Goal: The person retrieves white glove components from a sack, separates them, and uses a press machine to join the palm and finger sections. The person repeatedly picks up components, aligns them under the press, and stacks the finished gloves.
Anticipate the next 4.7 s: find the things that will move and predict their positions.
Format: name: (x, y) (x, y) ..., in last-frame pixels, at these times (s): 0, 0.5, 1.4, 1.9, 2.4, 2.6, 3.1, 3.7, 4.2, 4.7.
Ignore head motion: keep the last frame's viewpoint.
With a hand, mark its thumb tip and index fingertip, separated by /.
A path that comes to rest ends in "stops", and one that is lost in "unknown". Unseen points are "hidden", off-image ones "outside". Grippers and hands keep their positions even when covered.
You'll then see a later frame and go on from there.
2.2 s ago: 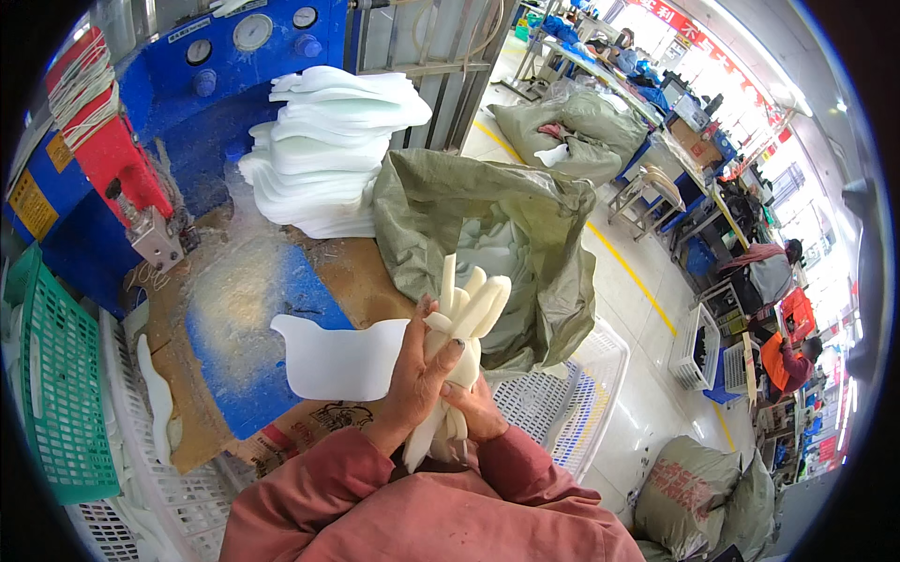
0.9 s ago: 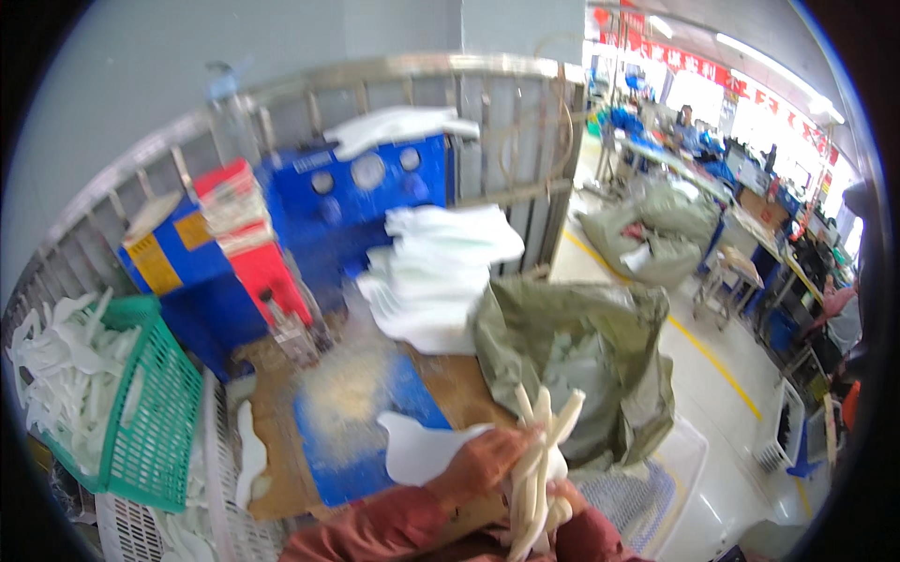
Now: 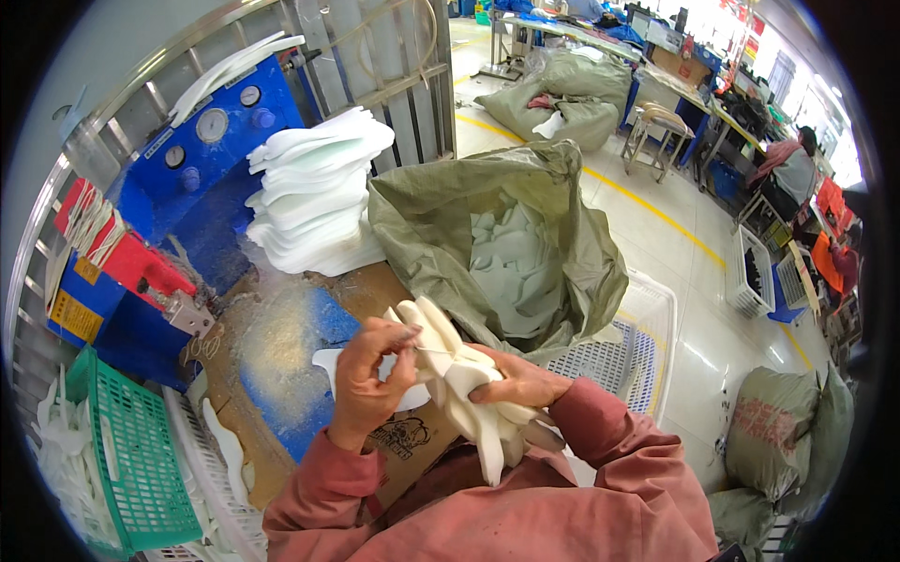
bundle of cream foam strips: (464, 379) (454, 393) (496, 367) (503, 357) (500, 368) (504, 375) (497, 412) (487, 278) (463, 282) (429, 324)
thin rubber band: (433, 351) (404, 310) (452, 350) (466, 384) (482, 390) (422, 375) (369, 322) hidden hidden hidden
left hand: (405, 347)/(408, 325) (400, 309)/(403, 291) (427, 353)/(435, 345) (436, 411)/(433, 409) (452, 440)/(456, 438) (421, 404)/(422, 400) (368, 329)/(377, 320) (323, 561)/(305, 546) (318, 557)/(307, 543) (433, 414)/(397, 374)
right hand: (475, 399)/(446, 355) (478, 420)/(454, 358) (514, 394)/(484, 342) (533, 384)/(515, 324) (526, 392)/(511, 340) (529, 395)/(515, 345) (535, 428)/(505, 379) (504, 274)/(488, 268) (473, 276)/(461, 266) (432, 338)/(430, 294)

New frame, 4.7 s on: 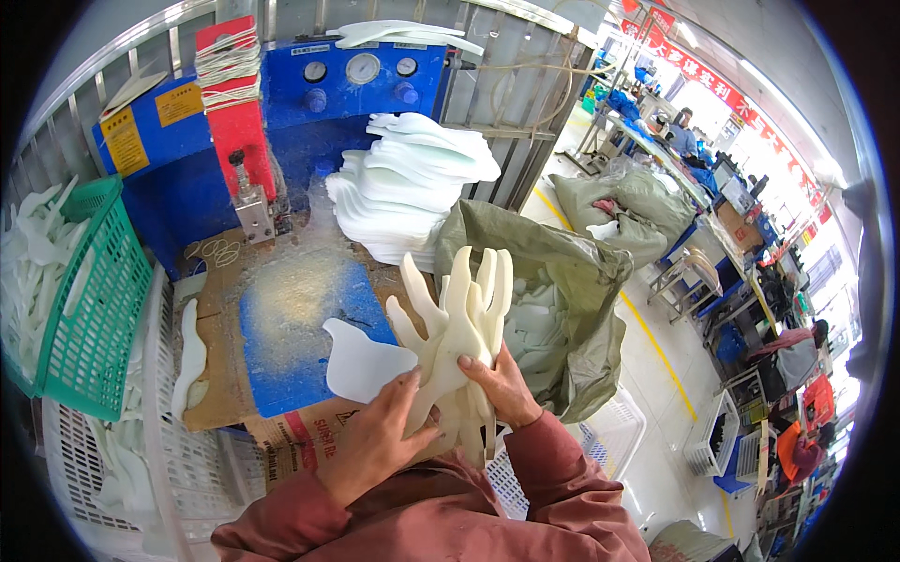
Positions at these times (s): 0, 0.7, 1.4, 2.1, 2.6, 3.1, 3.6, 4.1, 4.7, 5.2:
bundle of cream foam strips: (458, 344) (455, 377) (518, 356) (553, 350) (516, 372) (553, 368) (480, 278) (412, 298) (426, 305) (426, 305)
curved cream foam strip: (453, 354) (450, 390) (380, 347) (371, 382) (368, 390) (370, 390) (377, 420) (365, 419) (379, 409) (381, 378)
left hand: (429, 423)/(417, 372) (402, 424)/(414, 402) (325, 389)/(335, 361) (307, 396)/(324, 374) (312, 397)/(320, 378) (308, 396)/(321, 377) (315, 435)/(332, 409) (309, 432)/(323, 408) (328, 400)/(345, 387) (326, 364)/(337, 353)
right hand: (461, 356)/(468, 320) (469, 403)/(455, 368) (541, 369)/(517, 348) (556, 335)/(563, 330) (518, 362)/(531, 359) (564, 353)/(563, 352) (484, 312)/(506, 244) (420, 328)/(408, 267) (437, 387)/(436, 376) (441, 372)/(433, 376)

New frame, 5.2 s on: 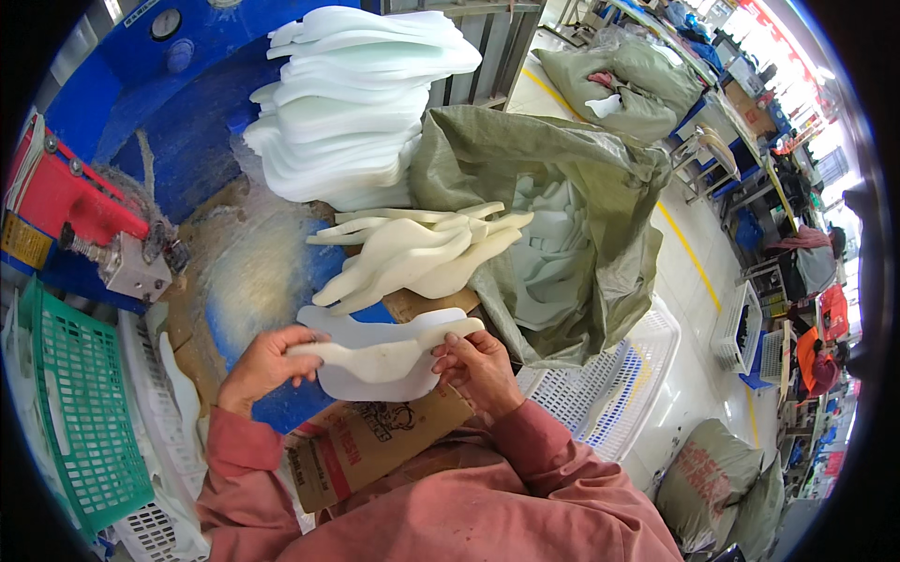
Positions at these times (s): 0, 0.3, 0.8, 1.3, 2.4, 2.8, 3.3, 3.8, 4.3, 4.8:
curved cream foam strip: (382, 360) (379, 351) (382, 344) (374, 343) (381, 345) (377, 343) (393, 336) (393, 328) (393, 337) (406, 371)
wide white foam panel: (377, 362) (377, 362) (377, 362) (377, 362) (377, 362) (377, 362) (377, 362) (377, 362) (402, 371) (366, 337)
left hand: (315, 364)/(324, 342) (300, 341)/(301, 322) (297, 330)/(295, 315) (296, 328)/(292, 317) (292, 333)/(292, 317) (292, 337)/(292, 314) (389, 380)/(392, 334) (397, 362)/(400, 320) (389, 364)/(390, 325) (403, 394)/(393, 352)
right hand: (453, 334)/(444, 338) (448, 334)/(442, 336) (452, 331)/(443, 340) (442, 328)/(434, 346) (449, 331)/(446, 354) (446, 336)/(448, 360) (461, 343)/(457, 354) (465, 342)/(463, 339) (440, 355)/(435, 348) (488, 319)/(483, 320)

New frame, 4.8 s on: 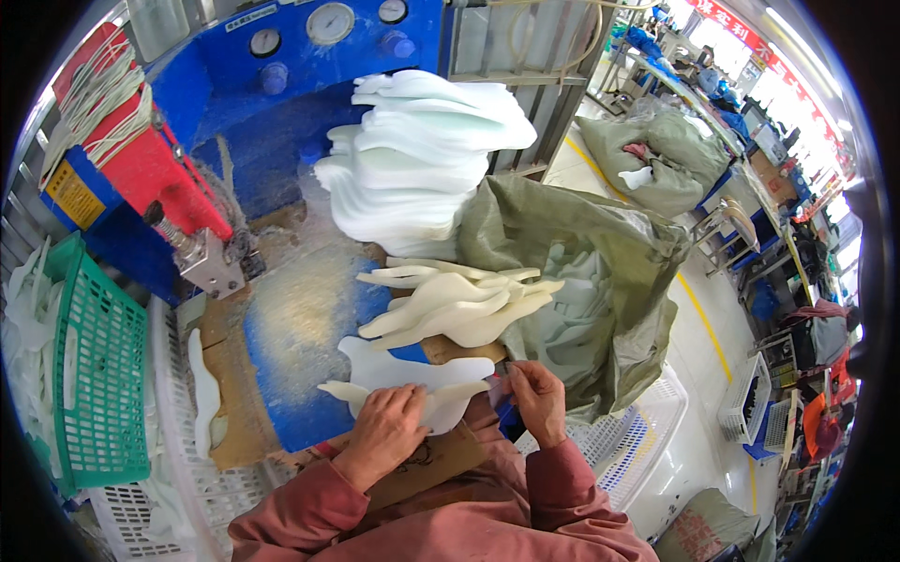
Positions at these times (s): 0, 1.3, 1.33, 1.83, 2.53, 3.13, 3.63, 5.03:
curved cream foam strip: (433, 407) (439, 404) (439, 404) (439, 404) (439, 404) (391, 410) (405, 425) (401, 390)
curved cream foam strip: hidden hidden hidden hidden (458, 294) (377, 275) (310, 389) (448, 241)
left hand: (424, 429)/(422, 389) (464, 323)/(469, 315) (464, 323)/(468, 315) (458, 315)/(459, 306) (449, 315)/(450, 297) (374, 275)/(374, 244) (286, 373)/(284, 348) (343, 374)/(336, 353)
right hand: (512, 371)/(506, 371) (504, 295)/(506, 302) (507, 294)/(509, 302) (517, 320)/(521, 323) (511, 304)/(511, 308) (431, 428)/(414, 396) (453, 417)/(436, 401) (428, 429)/(409, 397)

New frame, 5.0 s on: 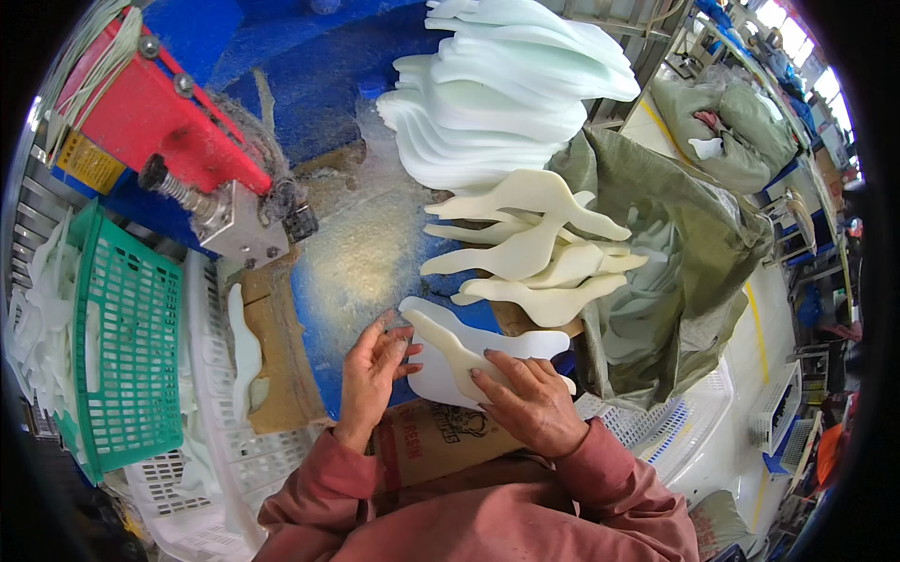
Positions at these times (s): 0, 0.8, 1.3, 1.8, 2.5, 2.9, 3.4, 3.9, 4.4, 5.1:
curved cream foam strip: (471, 368) (473, 351) (469, 352) (473, 349) (468, 352) (470, 355) (475, 354) (482, 344) (489, 334) (478, 348)
wide white foam panel: (457, 365) (457, 365) (457, 365) (457, 365) (457, 365) (457, 365) (457, 365) (457, 365) (471, 373) (490, 373)
left hand: (401, 339)/(395, 312) (403, 316)/(400, 305) (391, 308)/(388, 303) (389, 308)/(385, 303) (386, 309)/(383, 303) (391, 310)/(387, 306) (396, 310)/(392, 301) (401, 324)/(403, 307) (419, 393)/(404, 357) (453, 380)/(456, 349)
right hand: (491, 406)/(477, 373) (491, 381)/(479, 342) (494, 382)/(491, 342) (557, 354)/(563, 341) (561, 360)/(567, 350) (563, 359)/(566, 350) (566, 359)/(564, 349) (605, 329)/(604, 318) (546, 375)/(535, 366) (513, 396)/(515, 396)

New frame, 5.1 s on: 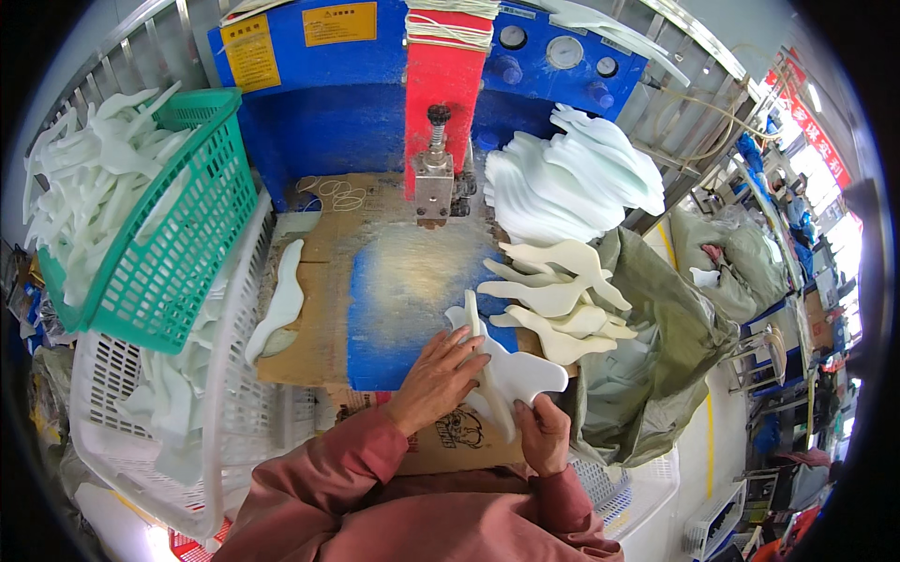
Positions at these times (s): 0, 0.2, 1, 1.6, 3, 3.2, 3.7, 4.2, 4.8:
curved cream foam strip: (485, 372) (469, 386) (291, 351) (275, 368) (218, 373) (217, 375) (222, 374) stops
wide white foam panel: (515, 374) (504, 368) (488, 342) (397, 363) (342, 303) (342, 303) (362, 301) (388, 288) (367, 302)
left hand: (469, 384)/(484, 356) (460, 380)/(467, 362) (284, 351)/(294, 343) (323, 373)/(331, 338) (288, 317)/(275, 270) (289, 318)/(274, 271) (306, 314)/(293, 267) (330, 305)/(321, 255) (311, 316)/(306, 273)
right hand: (517, 406)/(519, 407) (518, 402)/(521, 401) (534, 367)/(528, 351) (445, 354)/(432, 345) (418, 275)/(405, 268) (418, 276)/(405, 274) (435, 277)/(423, 268) (460, 267)/(449, 256) (439, 286)/(428, 276)

